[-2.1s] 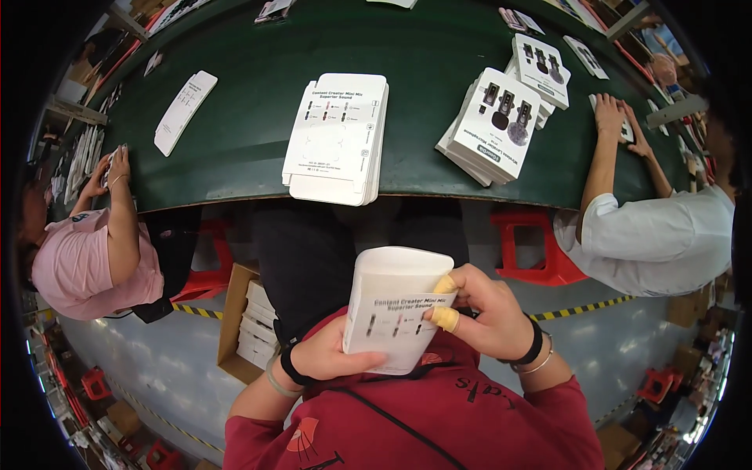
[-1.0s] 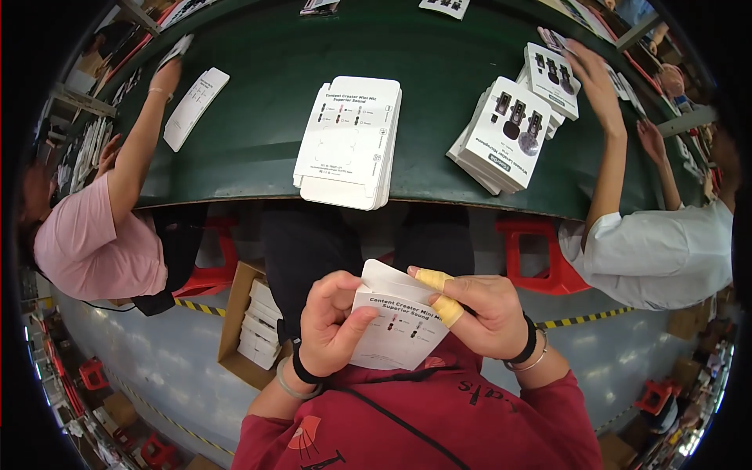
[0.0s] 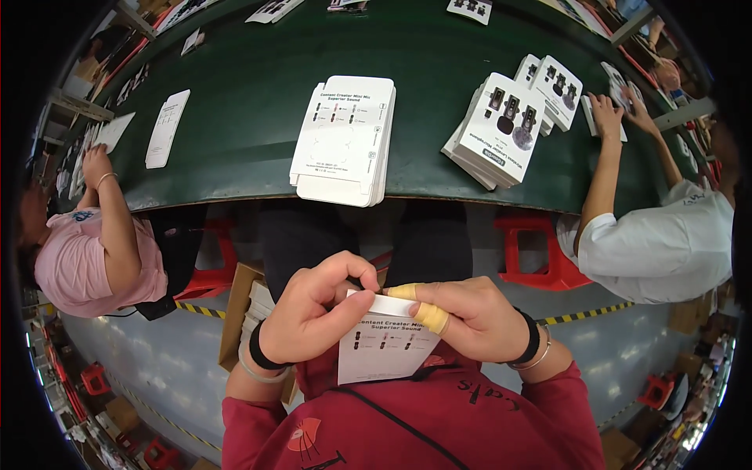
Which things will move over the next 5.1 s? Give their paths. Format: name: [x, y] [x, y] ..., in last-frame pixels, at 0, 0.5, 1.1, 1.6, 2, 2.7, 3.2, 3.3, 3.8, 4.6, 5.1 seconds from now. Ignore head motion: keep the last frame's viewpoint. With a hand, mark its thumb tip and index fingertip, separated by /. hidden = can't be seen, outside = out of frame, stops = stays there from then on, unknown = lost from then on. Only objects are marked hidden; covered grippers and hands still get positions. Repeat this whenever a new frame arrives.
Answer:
white microphone box: [385, 336] [392, 334] [396, 331] [443, 256] [513, 116] [516, 124] stops
white microphone box: [342, 137] [342, 137] [342, 137] [342, 137] [343, 137] [411, 266] [394, 322] [394, 322] [399, 325] [408, 344] [407, 350]
left hand: [360, 302]/[367, 290] [380, 304]/[366, 299] [388, 311]/[370, 303] [348, 244]/[337, 216] [316, 144]/[289, 124] [386, 315]/[391, 273] [377, 373]/[415, 314] [378, 370]/[408, 315] [376, 324]/[370, 280] [392, 330]/[376, 286] [387, 317]/[398, 295]
right hand: [416, 316]/[395, 293] [417, 316]/[410, 290] [422, 311]/[419, 299] [501, 288]/[504, 244] [519, 162]/[521, 138] [447, 274]/[459, 252] [434, 328]/[447, 309] [432, 327]/[443, 307] [440, 316]/[438, 286] [443, 336]/[421, 301] [442, 327]/[423, 305]

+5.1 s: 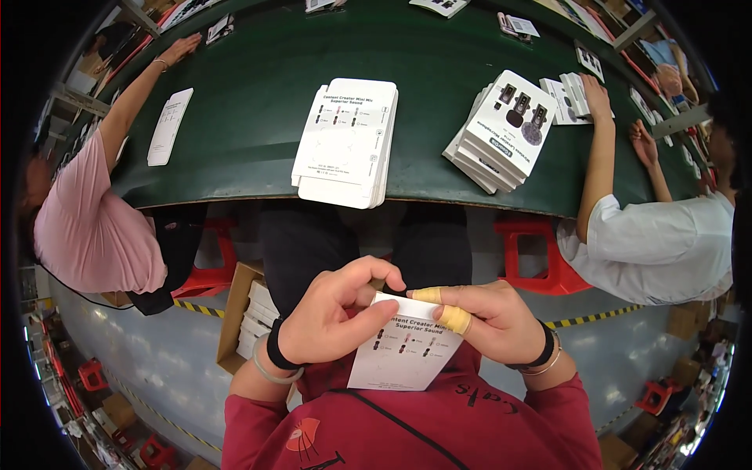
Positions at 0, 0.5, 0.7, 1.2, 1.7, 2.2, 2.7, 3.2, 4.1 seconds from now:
white microphone box: [403, 342] [403, 341] [404, 341] [529, 108] [524, 119] stops
white microphone box: [344, 140] [344, 140] [344, 140] [342, 140] [377, 155] [402, 289] [395, 311] [401, 312] [390, 334]
left hand: [383, 309]/[395, 287] [394, 309]/[381, 304] [398, 307]/[383, 300] [322, 150]/[295, 129] [323, 167]/[315, 163] [389, 344]/[409, 289] [386, 351]/[411, 307] [378, 313]/[360, 263] [364, 305]/[360, 274]
right hand: [439, 318]/[420, 296] [431, 316]/[418, 279] [422, 331]/[416, 283] [551, 165]/[556, 134] [511, 190]/[514, 162] [426, 297]/[442, 278] [426, 315]/[439, 294] [453, 295]/[449, 261] [420, 322]/[397, 294]

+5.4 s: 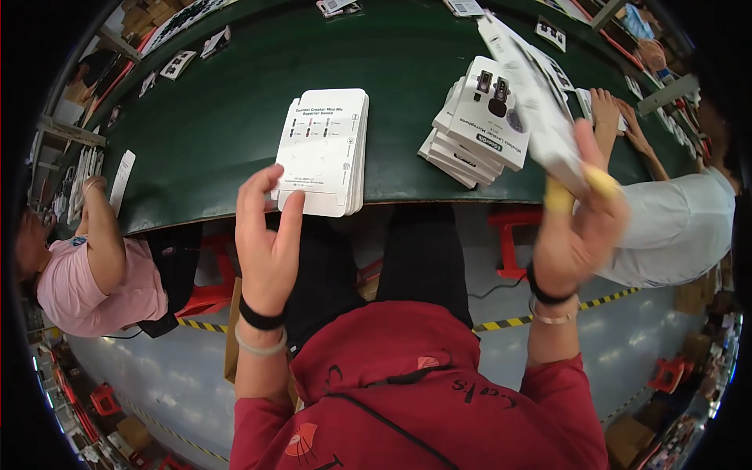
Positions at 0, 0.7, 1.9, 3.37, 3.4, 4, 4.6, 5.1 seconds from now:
white microphone box: [535, 103] [495, 104] stops
white microphone box: [320, 150] [301, 149] [371, 315] [386, 345] [385, 345] [385, 353] [389, 352] [558, 152]
left hand: [297, 195]/[276, 175] [263, 174]/[265, 173] [357, 371]/[397, 310] [372, 332]/[354, 294] [371, 333]/[352, 294] [362, 311]/[367, 302] [365, 316]/[350, 315] [308, 249]/[329, 218]
right hand: [548, 177]/[571, 156] [501, 159]/[502, 135] [407, 323]/[418, 299] [419, 318]/[400, 296] [419, 326]/[398, 301] [415, 323]/[396, 305] [405, 332]/[412, 312] [590, 245]/[618, 203]

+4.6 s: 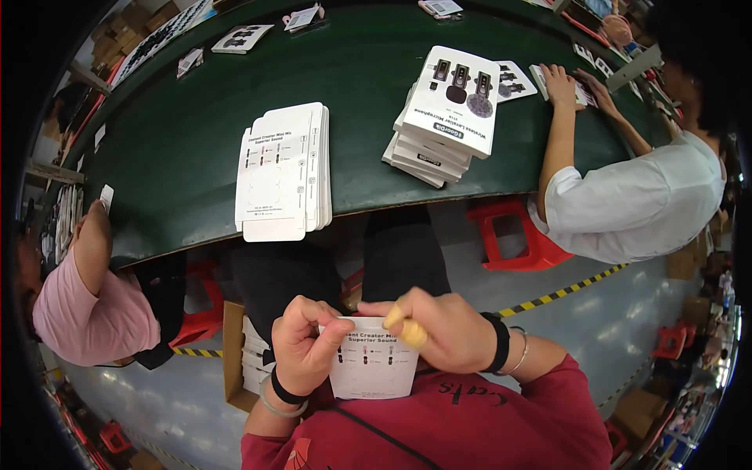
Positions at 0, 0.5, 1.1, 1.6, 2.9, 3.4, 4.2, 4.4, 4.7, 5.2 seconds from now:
white microphone box: [374, 356] [518, 136] [453, 75] [459, 46] [447, 37] stops
white microphone box: [277, 173] [277, 173] [277, 173] [277, 173] [343, 261] [350, 318] [351, 333] [349, 335] [349, 339] [349, 345]
stack of folded microphone boxes: [437, 130] [437, 130] [438, 105] [445, 73] [434, 72] stops
left hand: [347, 323]/[332, 324] [282, 263]/[300, 231] [413, 146]/[397, 134] [432, 113]/[411, 101] [321, 299]/[310, 268] [339, 371]/[380, 307] [321, 331]/[301, 289] [317, 341]/[294, 292] [315, 331]/[291, 296] [309, 318]/[302, 281]
right hand: [388, 336]/[393, 314] [562, 224]/[587, 177] [465, 130]/[458, 100] [467, 85]/[464, 59] [366, 255]/[371, 227] [382, 318]/[400, 295] [393, 294]/[380, 260] [388, 287]/[356, 273] [370, 312]/[344, 290] [366, 322]/[341, 304]

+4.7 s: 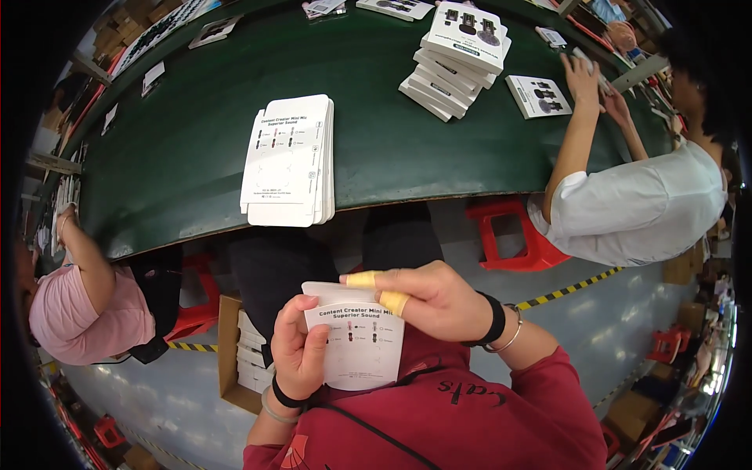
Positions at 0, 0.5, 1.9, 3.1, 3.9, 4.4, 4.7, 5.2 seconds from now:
white microphone box: [356, 335] [358, 341] [389, 237] [405, 151] stops
white microphone box: [286, 160] [286, 160] [286, 160] [365, 265] [358, 324] [364, 330] [364, 331] [365, 340]
left hand: [323, 326]/[298, 290] [317, 313]/[311, 275] [289, 211]/[276, 200] [339, 304]/[333, 268] [354, 359]/[358, 312] [331, 334]/[312, 288] [329, 338]/[317, 299] [332, 319]/[319, 282]
right hand: [382, 307]/[356, 285] [379, 317]/[353, 299] [440, 272]/[428, 234] [392, 261]/[402, 238] [394, 326]/[395, 305] [412, 284]/[386, 255] [393, 288]/[360, 271] [388, 321]/[363, 300]

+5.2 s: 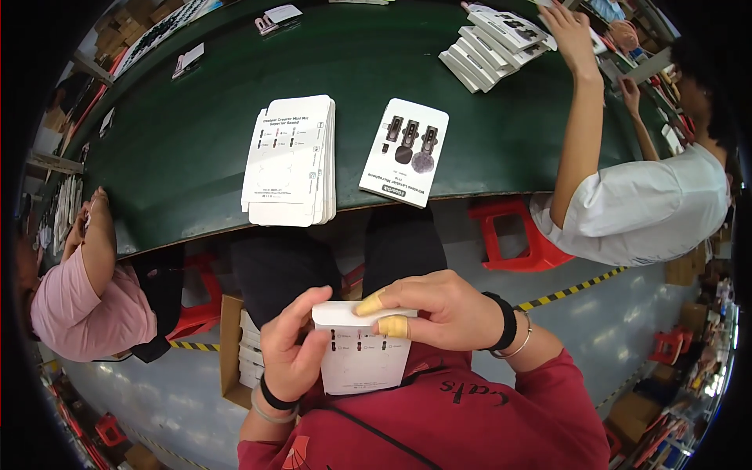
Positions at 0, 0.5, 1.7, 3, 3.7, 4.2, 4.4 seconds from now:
white microphone box: [363, 347] [364, 355] [405, 139] [436, 129] stops
white microphone box: [287, 159] [287, 159] [286, 162] [362, 300] [354, 334] [360, 333] [364, 339]
left hand: [331, 324]/[317, 286] [332, 311]/[328, 309] [261, 175]/[238, 158] [360, 358]/[372, 295] [354, 361]/[358, 323] [335, 335]/[311, 289] [337, 340]/[322, 299]
right hand: [387, 328]/[362, 306] [383, 320]/[364, 308] [412, 193]/[414, 167] [388, 296]/[403, 275] [393, 335]/[396, 315] [408, 294]/[390, 266] [396, 301]/[362, 285]

